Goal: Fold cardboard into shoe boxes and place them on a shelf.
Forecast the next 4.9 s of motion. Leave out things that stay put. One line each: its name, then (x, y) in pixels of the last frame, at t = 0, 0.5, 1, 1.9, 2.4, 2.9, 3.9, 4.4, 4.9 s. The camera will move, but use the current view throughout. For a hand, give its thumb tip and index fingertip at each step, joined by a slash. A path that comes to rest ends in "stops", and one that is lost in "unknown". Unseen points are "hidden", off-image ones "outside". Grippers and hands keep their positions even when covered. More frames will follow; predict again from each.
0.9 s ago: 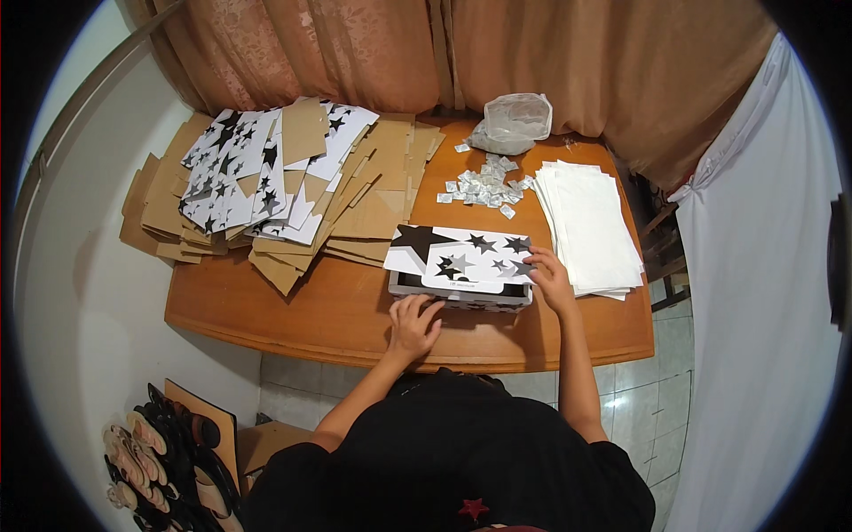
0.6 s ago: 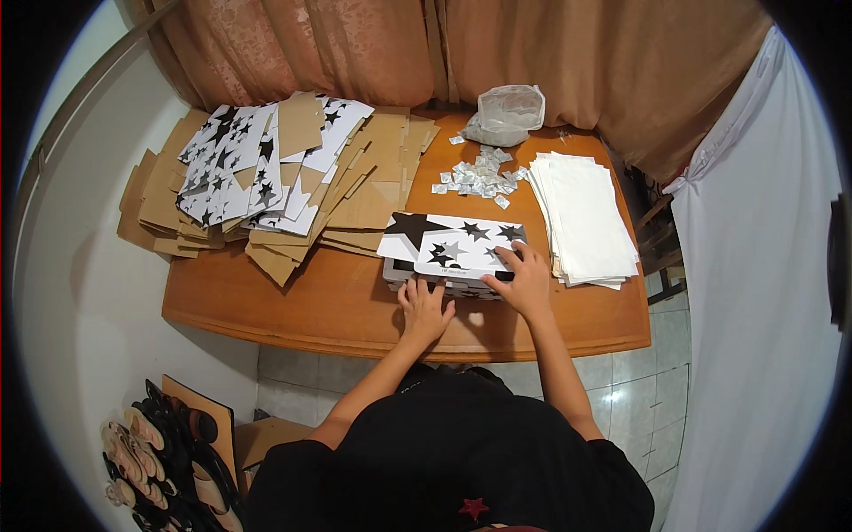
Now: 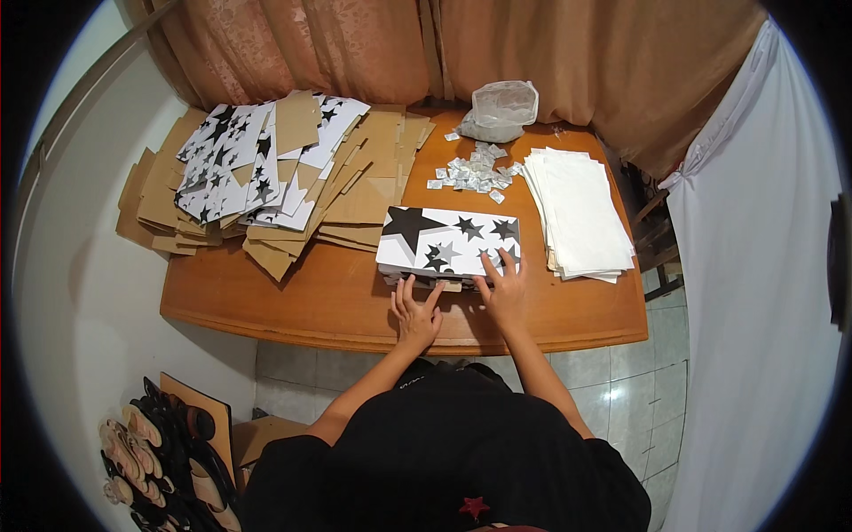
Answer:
white star-patterned shoe box: (449, 246) (448, 246) (448, 245) (448, 246) (450, 245) (448, 244) (450, 275) (388, 319) (182, 466)
left hand: (437, 308)/(441, 284) (435, 293)/(441, 281) (436, 289)/(439, 284) (434, 284)/(431, 274) (437, 283)/(438, 279) (438, 277)/(435, 268) (437, 303)/(434, 294) (364, 341)/(358, 330) (202, 509)/(186, 493)
right hand: (477, 277)/(485, 256) (480, 281)/(484, 263) (476, 282)/(479, 264) (457, 288)/(453, 282) (453, 282)/(453, 280) (454, 275)/(458, 266) (501, 267)/(499, 253) (449, 333)/(436, 306) (271, 490)/(218, 435)

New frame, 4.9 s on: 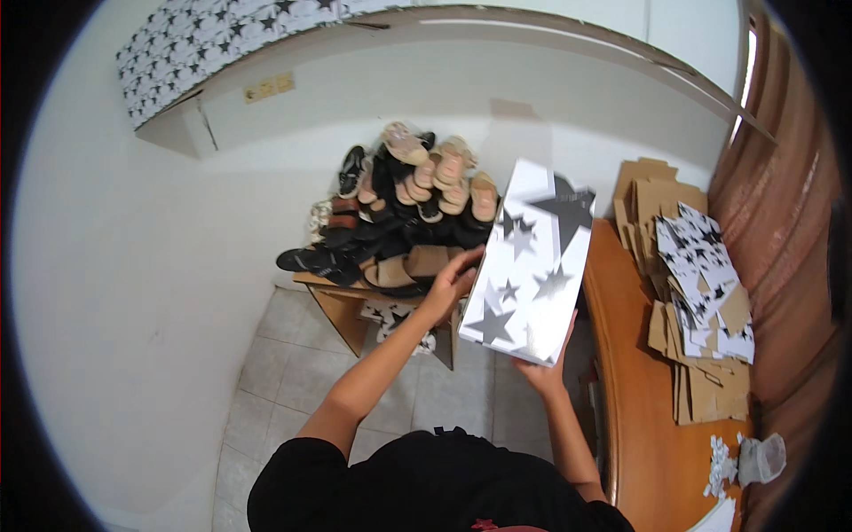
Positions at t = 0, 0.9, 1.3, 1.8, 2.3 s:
white star-patterned shoe box: (528, 262) outside outside outside outside
left hand: (476, 271)/(482, 252) outside outside outside outside
right hand: (510, 357)/(568, 310) outside outside outside outside

